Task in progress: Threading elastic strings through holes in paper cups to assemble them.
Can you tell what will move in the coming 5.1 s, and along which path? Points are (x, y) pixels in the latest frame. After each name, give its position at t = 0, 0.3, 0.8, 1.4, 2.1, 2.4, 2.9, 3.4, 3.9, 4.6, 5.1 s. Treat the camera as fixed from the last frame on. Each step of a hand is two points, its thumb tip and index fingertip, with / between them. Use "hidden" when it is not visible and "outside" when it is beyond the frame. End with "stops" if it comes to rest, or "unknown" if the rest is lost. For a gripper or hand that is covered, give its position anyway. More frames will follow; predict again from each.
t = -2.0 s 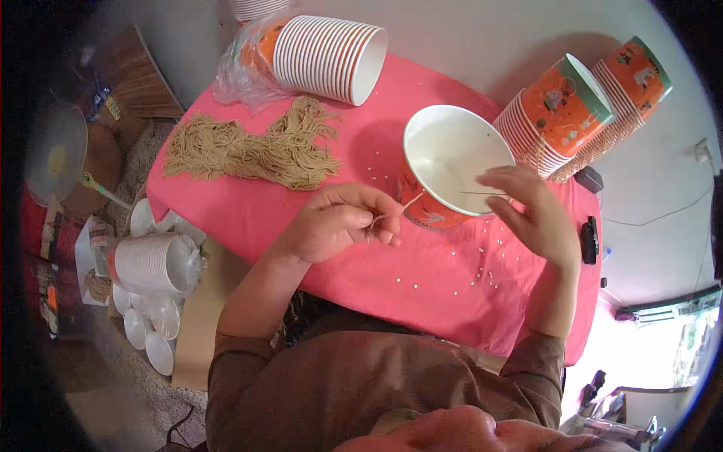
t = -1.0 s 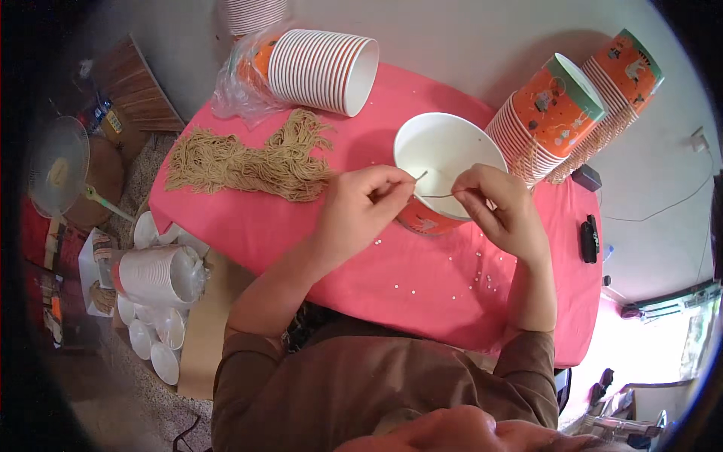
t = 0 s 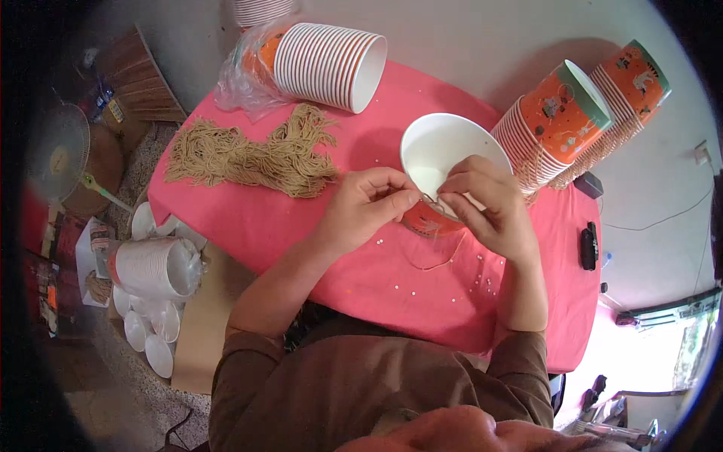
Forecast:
tan elastic string: (434, 267) (429, 265) (429, 265) (427, 266) (429, 265) (427, 263) (416, 253) (412, 225) (410, 224) (402, 225) (414, 219)
left hand: (414, 194)/(419, 195) (413, 206)/(419, 206) (419, 206)/(416, 203) (404, 196)/(409, 196) (407, 201)/(415, 198) (405, 199)/(412, 195) (404, 202)/(409, 198) (402, 222)/(408, 218) (400, 221)/(410, 222) (392, 220)/(402, 227) (406, 225)/(410, 226)
right hand: (448, 198)/(455, 191) (429, 206)/(439, 198) (430, 202)/(442, 206) (423, 213)/(424, 197) (432, 203)/(434, 194) (439, 208)/(444, 197) (436, 224)/(436, 218) (428, 255)/(420, 239) (397, 248)/(396, 240) (399, 249)/(396, 251) (403, 249)/(406, 250)

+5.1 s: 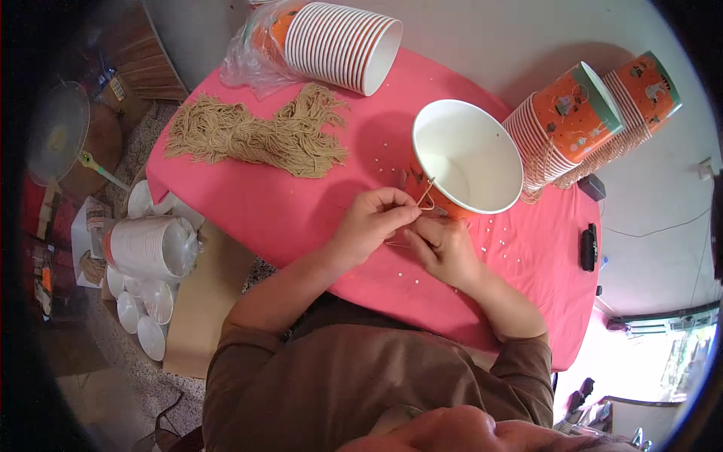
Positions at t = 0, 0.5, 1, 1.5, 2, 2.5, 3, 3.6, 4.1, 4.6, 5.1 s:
orange paper cup with green base: (463, 162) (467, 162) (474, 155) (482, 145) (433, 147) (443, 145) (443, 145) (449, 141) (483, 140) (496, 153) (488, 147)
tan elastic string: (423, 206) (396, 230) (401, 220) (489, 171) (477, 131) (515, 103) (412, 151) (419, 147) (486, 149) (510, 143) (497, 149)
left hand: (414, 211)/(418, 212) (429, 185)/(425, 187) (432, 166)/(429, 169) (462, 221)/(473, 193) (391, 83)/(389, 78) (430, 195)/(437, 207) (424, 198)/(424, 190) (454, 201)/(452, 182) (434, 180)/(447, 172) (420, 197)/(443, 185) (429, 189)/(444, 178)
right hand: (410, 236)/(413, 237) (392, 270)/(399, 267) (387, 269)/(398, 268) (515, 189)/(507, 196) (520, 171)/(507, 179) (556, 125)/(545, 127) (478, 183)/(470, 152) (486, 168)/(486, 165) (478, 178)/(478, 173) (468, 197)/(474, 190) (455, 196)/(460, 188)

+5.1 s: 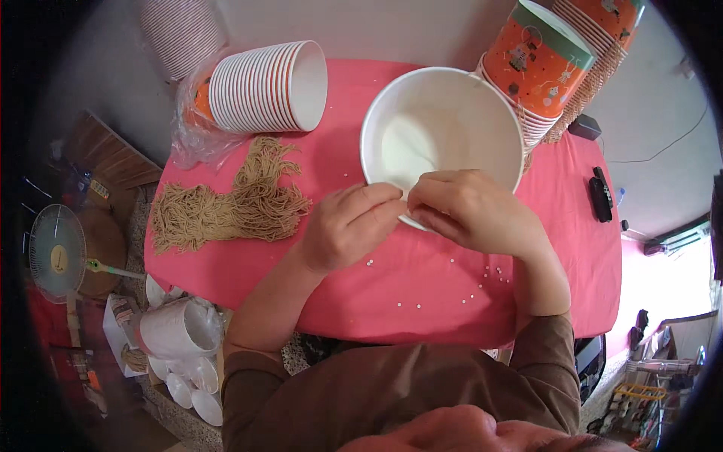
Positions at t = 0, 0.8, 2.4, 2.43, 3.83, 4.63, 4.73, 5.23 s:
orange paper cup with green base: (441, 148) (423, 145) (416, 144) stops
tan elastic string: (452, 147) (407, 176) (403, 141) (402, 141) (413, 131) stops
left hand: (393, 217)/(403, 203) (361, 173)/(354, 163) (388, 180)/(395, 172) (388, 181)/(394, 171) (394, 196)/(393, 187) (373, 178)/(375, 176) stops
right hand: (421, 218)/(424, 208) (428, 183)/(427, 172) (425, 179)/(424, 168) (428, 176)/(428, 166) (405, 191)/(412, 184) (393, 187)/(397, 173) (389, 196)/(388, 178) (394, 191)/(391, 179)

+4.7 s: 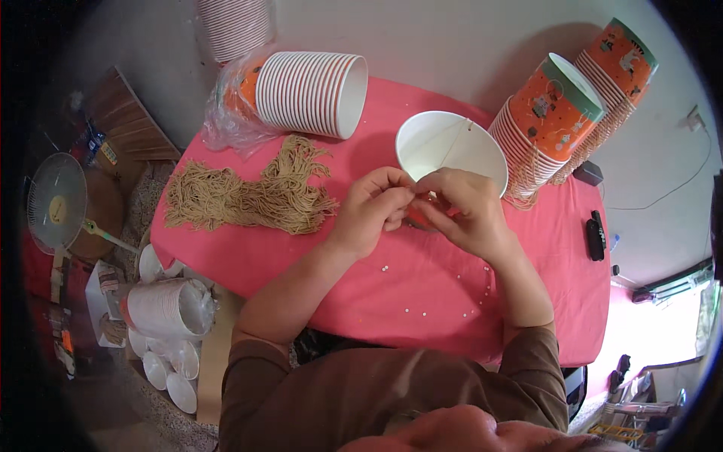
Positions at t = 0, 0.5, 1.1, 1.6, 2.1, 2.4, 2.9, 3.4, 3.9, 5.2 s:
orange paper cup with green base: (448, 165) (448, 165) (448, 165) (448, 165) (448, 165) (448, 165) (448, 165) (445, 167) (432, 158) (440, 160)
tan elastic string: (448, 153) (448, 155) (447, 154) (446, 156) (434, 199) (432, 199) (443, 194) (443, 184) (444, 176) (474, 181)
left hand: (406, 190)/(408, 188) (405, 188)/(411, 191) (410, 190)/(414, 191) (413, 194)/(418, 193) (417, 197)/(422, 193) (413, 197)/(416, 191) (418, 226)/(423, 231) (421, 227)/(425, 226) (415, 210)/(419, 214) (406, 191)/(406, 195)
right hand: (422, 207)/(425, 191) (427, 203)/(427, 192) (429, 202)/(430, 189) (437, 201)/(443, 193) (446, 204)/(450, 194) (441, 210)/(447, 198) (441, 241)/(437, 234) (440, 234)/(435, 215) (440, 234)/(438, 220) (438, 236)/(435, 222)

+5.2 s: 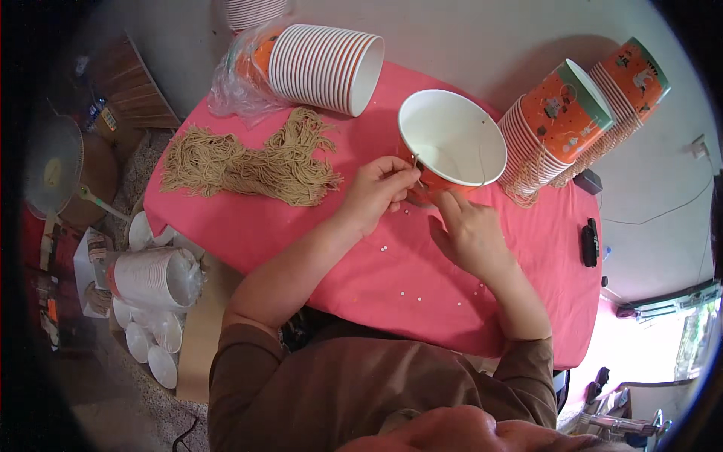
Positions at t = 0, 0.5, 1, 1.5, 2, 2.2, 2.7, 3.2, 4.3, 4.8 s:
orange paper cup with green base: (450, 146) (449, 143) (451, 145) (458, 147) (472, 154) (472, 152) (463, 162) (609, 95) (567, 109) (568, 109)
tan elastic string: (481, 169) (487, 167) (475, 181) (470, 178) (469, 191) (479, 186) (455, 165) hidden (560, 139) (560, 139)
left hand: (414, 172)/(413, 177) (418, 180)/(419, 186) (415, 159)/(414, 165) (421, 158)/(419, 163) (424, 154)/(423, 154) (411, 143)/(428, 125) (409, 152)/(409, 141) (414, 157)/(418, 151) (410, 166)/(414, 165) (408, 166)/(413, 165)
right hand: (440, 221)/(439, 206) (431, 209)/(432, 205) (425, 225)/(421, 206) (425, 225)/(419, 205) (431, 221)/(427, 207) (438, 222)/(436, 210) (507, 222)/(521, 193) (682, 120)/(681, 101) (618, 107)/(603, 91) (618, 106)/(603, 89)

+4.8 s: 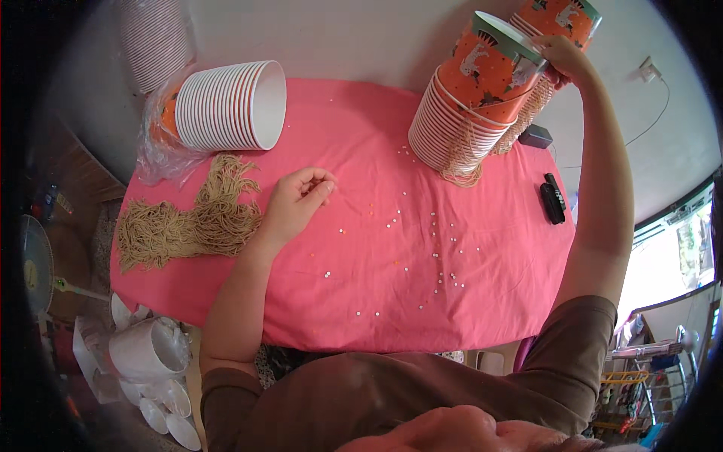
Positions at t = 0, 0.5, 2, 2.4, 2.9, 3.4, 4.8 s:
orange paper cup with green base: (268, 105) (268, 105) (268, 105) (268, 105) (275, 100) (320, 114) (368, 187)
left hand: (330, 185)/(335, 182) (341, 187)/(343, 180) (326, 185)/(327, 170) (253, 159)/(247, 143) (260, 167)/(249, 125) (268, 164)/(256, 133) (249, 194)/(249, 193)
right hand: (546, 53)/(525, 40) (546, 54)/(528, 39) (557, 68)/(552, 58) (312, 150)/(312, 125) (268, 134)/(276, 139) (361, 146)/(350, 135) (406, 232)/(393, 216)

